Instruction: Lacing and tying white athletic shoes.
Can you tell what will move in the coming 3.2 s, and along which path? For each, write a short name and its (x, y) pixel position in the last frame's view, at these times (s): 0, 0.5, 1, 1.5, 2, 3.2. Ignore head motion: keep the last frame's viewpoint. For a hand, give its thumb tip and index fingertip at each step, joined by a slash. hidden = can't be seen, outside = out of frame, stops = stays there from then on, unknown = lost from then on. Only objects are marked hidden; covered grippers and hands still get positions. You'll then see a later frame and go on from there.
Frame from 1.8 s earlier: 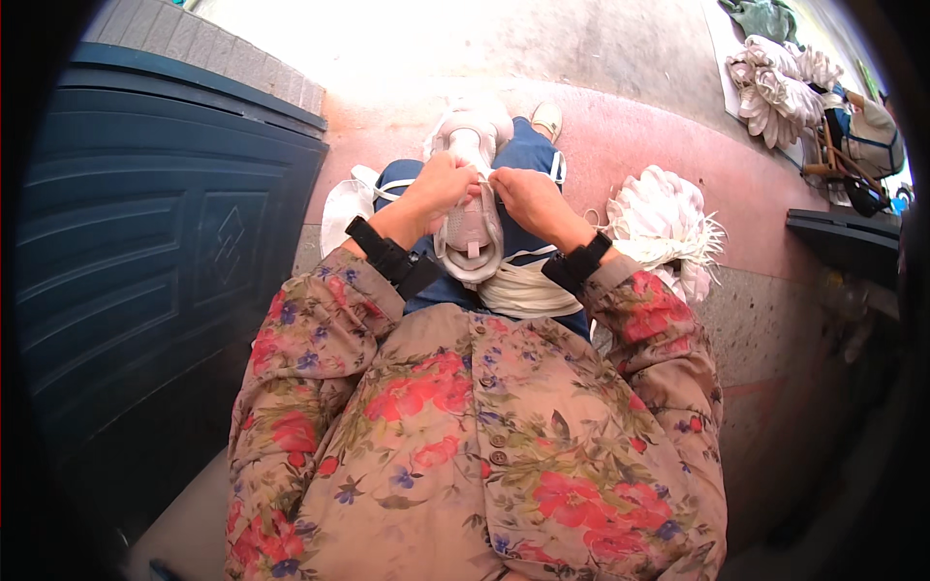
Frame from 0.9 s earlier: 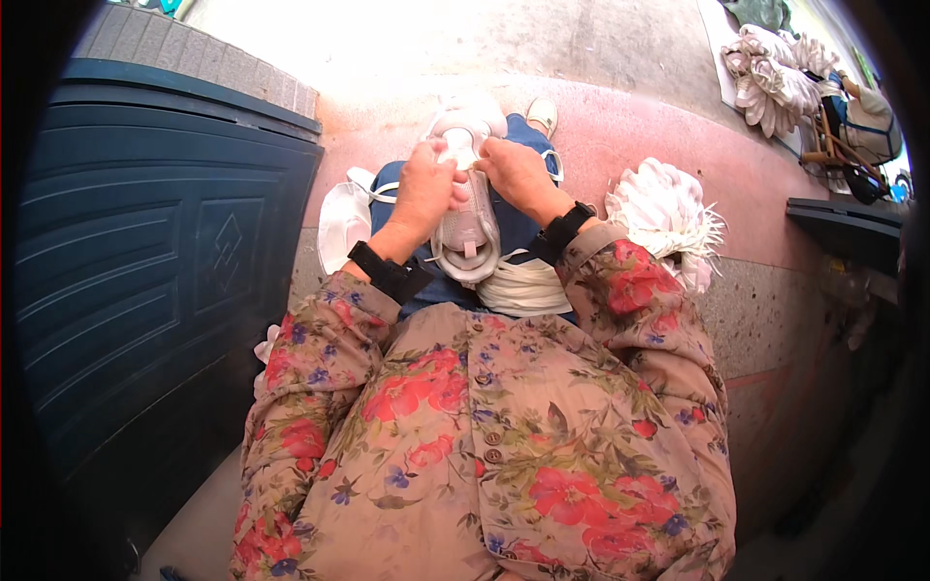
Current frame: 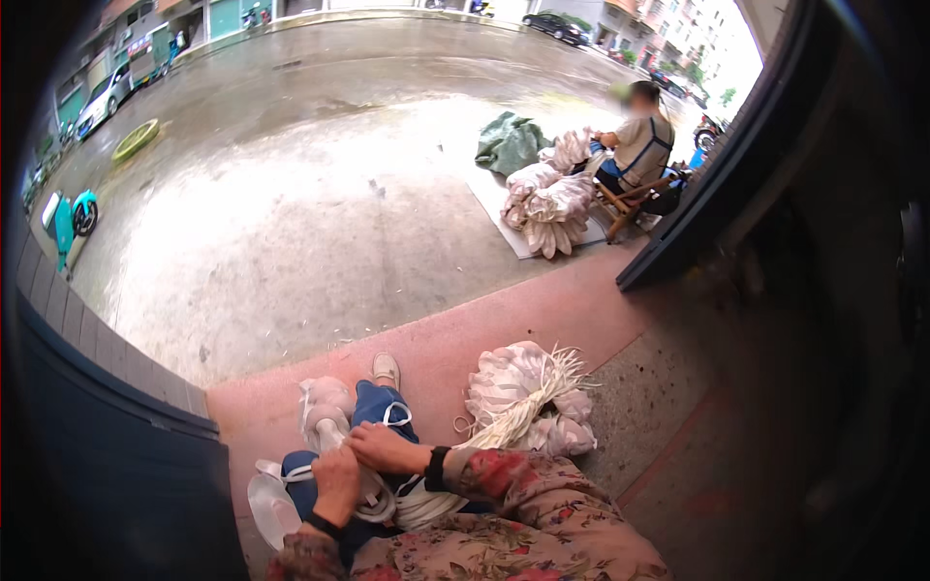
white athletic shoe: (357, 474) (348, 466) (357, 454) (351, 466) stops
white shoelace: (350, 443) (494, 426) (365, 430) (315, 440) (334, 438) (349, 448)
left hand: (348, 461)/(348, 460) (347, 422)/(345, 402) (328, 447)/(330, 447) (321, 456)/(319, 456) (327, 450)/(321, 448) (356, 475)/(350, 458)
right hand: (360, 458)/(353, 449) (672, 352)/(664, 359) (470, 410)/(475, 415) (331, 437)/(340, 429) (342, 427)/(349, 431) (382, 482)/(387, 479)

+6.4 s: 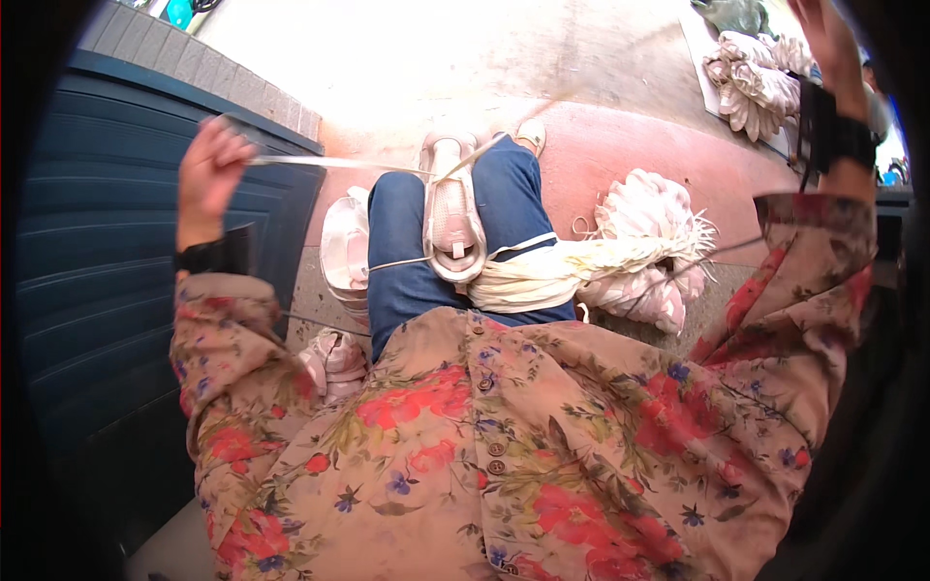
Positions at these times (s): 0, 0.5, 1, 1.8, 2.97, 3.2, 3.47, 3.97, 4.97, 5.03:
white shoelace: (440, 177) (449, 189) (447, 186) (454, 186) (446, 185) (447, 185) (448, 183) (475, 171) (502, 171) (498, 173)
left hand: (214, 118)/(210, 140) (298, 180)/(300, 185) (419, 201)/(420, 205) (434, 191)/(429, 194) (431, 202)/(429, 197) (431, 202)/(431, 198) (432, 200)/(427, 197) (469, 153)/(464, 156) (481, 159)/(480, 146) (468, 153)/(470, 141)

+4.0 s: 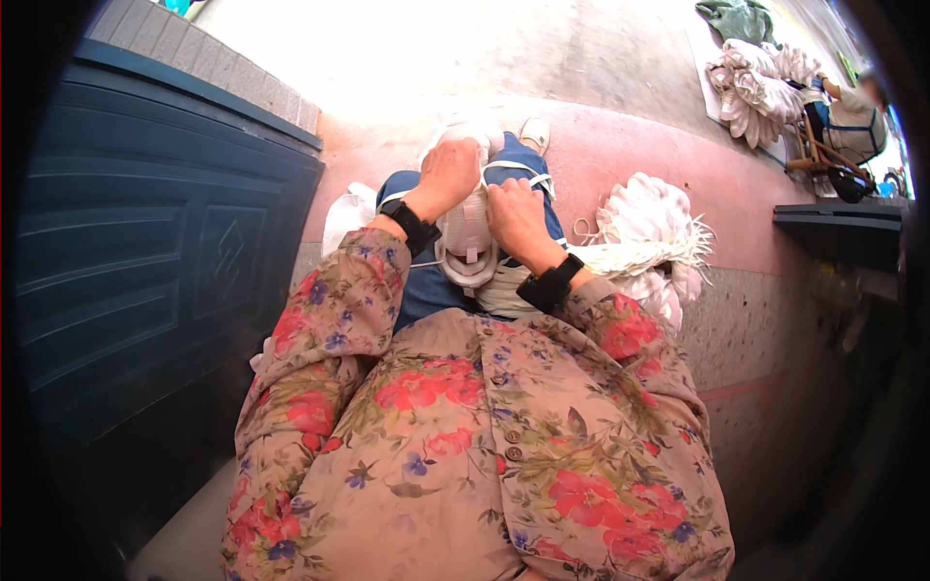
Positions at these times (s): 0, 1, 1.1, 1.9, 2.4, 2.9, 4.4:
white shoelace: (485, 174) (526, 182) (522, 184) (483, 180) (483, 182) (454, 201) (461, 191)
left hand: (481, 156)/(475, 158) (492, 163)/(491, 149) (479, 155)/(480, 144) (432, 182)/(429, 180) (481, 182)/(484, 170) (232, 118)/(236, 128) (445, 211)/(432, 213)
right hand: (493, 204)/(496, 198) (797, 124)/(810, 127) (804, 118)/(809, 113) (460, 206)/(462, 208) unknown

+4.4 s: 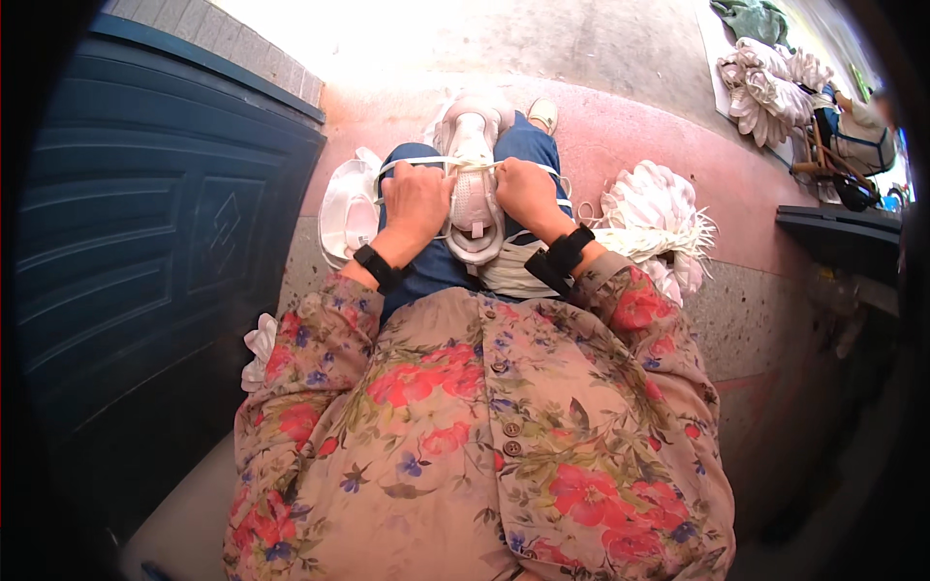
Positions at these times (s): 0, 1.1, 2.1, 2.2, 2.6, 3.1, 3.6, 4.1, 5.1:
white shoelace: (469, 164) (504, 155) (502, 171) (502, 174) (466, 166) (452, 160) (480, 179) (483, 170) (474, 165)
left hand: (452, 184)/(438, 186) (501, 159)/(509, 125) (502, 138)/(496, 119) (476, 129)/(472, 106) (438, 155)/(440, 129) (434, 152)/(434, 133) (451, 158)/(453, 148) (464, 171)/(464, 176) (460, 185)/(452, 185)

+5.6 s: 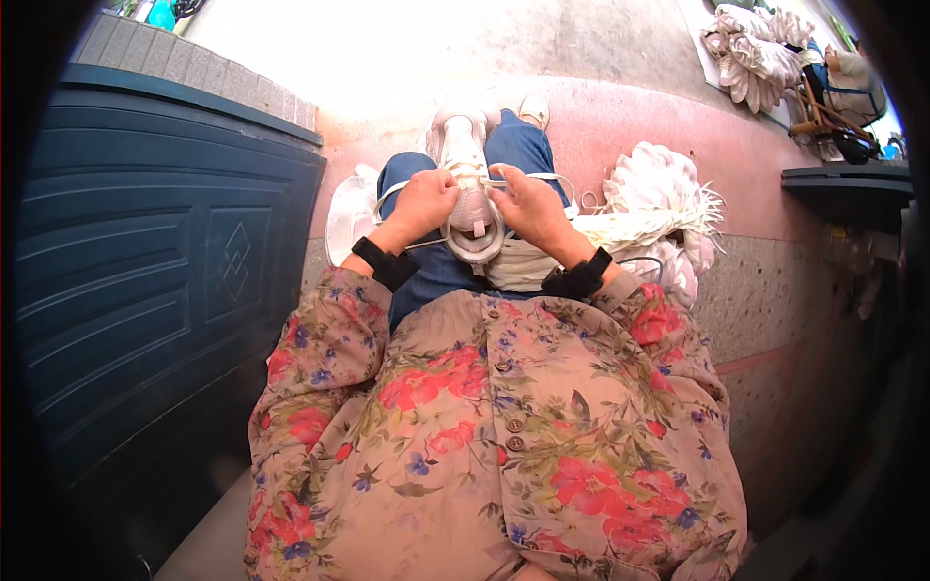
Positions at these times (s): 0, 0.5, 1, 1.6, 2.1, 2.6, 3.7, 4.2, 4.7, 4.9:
left hand: (456, 187)/(451, 191) (468, 183)/(463, 190) (463, 182)/(462, 165) (456, 207)/(459, 204) (454, 217)/(458, 209) (457, 220)/(466, 210) (448, 182)/(448, 177) (333, 157)/(339, 154) (213, 200)/(215, 199) (303, 174)/(298, 163)
right hand: (496, 194)/(496, 177) (499, 203)/(488, 164) (489, 191)/(487, 158) (498, 174)/(494, 179) (491, 191)/(490, 190) (480, 189)/(476, 195) (468, 184)/(465, 176) (559, 162)/(555, 150) (715, 183)/(708, 177) (637, 153)/(629, 146)

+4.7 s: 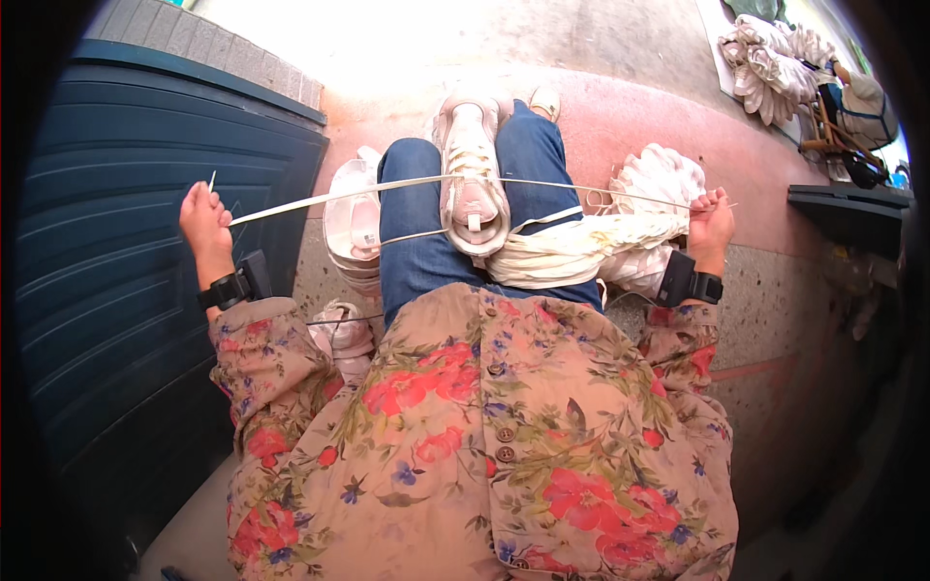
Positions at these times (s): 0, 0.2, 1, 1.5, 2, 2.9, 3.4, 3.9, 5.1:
left hand: (205, 182)/(206, 180) (298, 157)/(294, 144) (474, 173)/(467, 164) (469, 176)/(472, 166) (466, 181)/(473, 170) (150, 176)/(168, 147) (431, 184)/(430, 182) (450, 162)/(443, 156) (459, 179)/(447, 184)
right hand: (722, 191)/(714, 184) (645, 154)/(637, 146) (498, 170)/(504, 154) (496, 153)/(492, 147) (475, 173)/(471, 164) (495, 162)/(495, 151) (514, 196)/(514, 194) (497, 188)/(504, 177) (481, 171)/(488, 168)

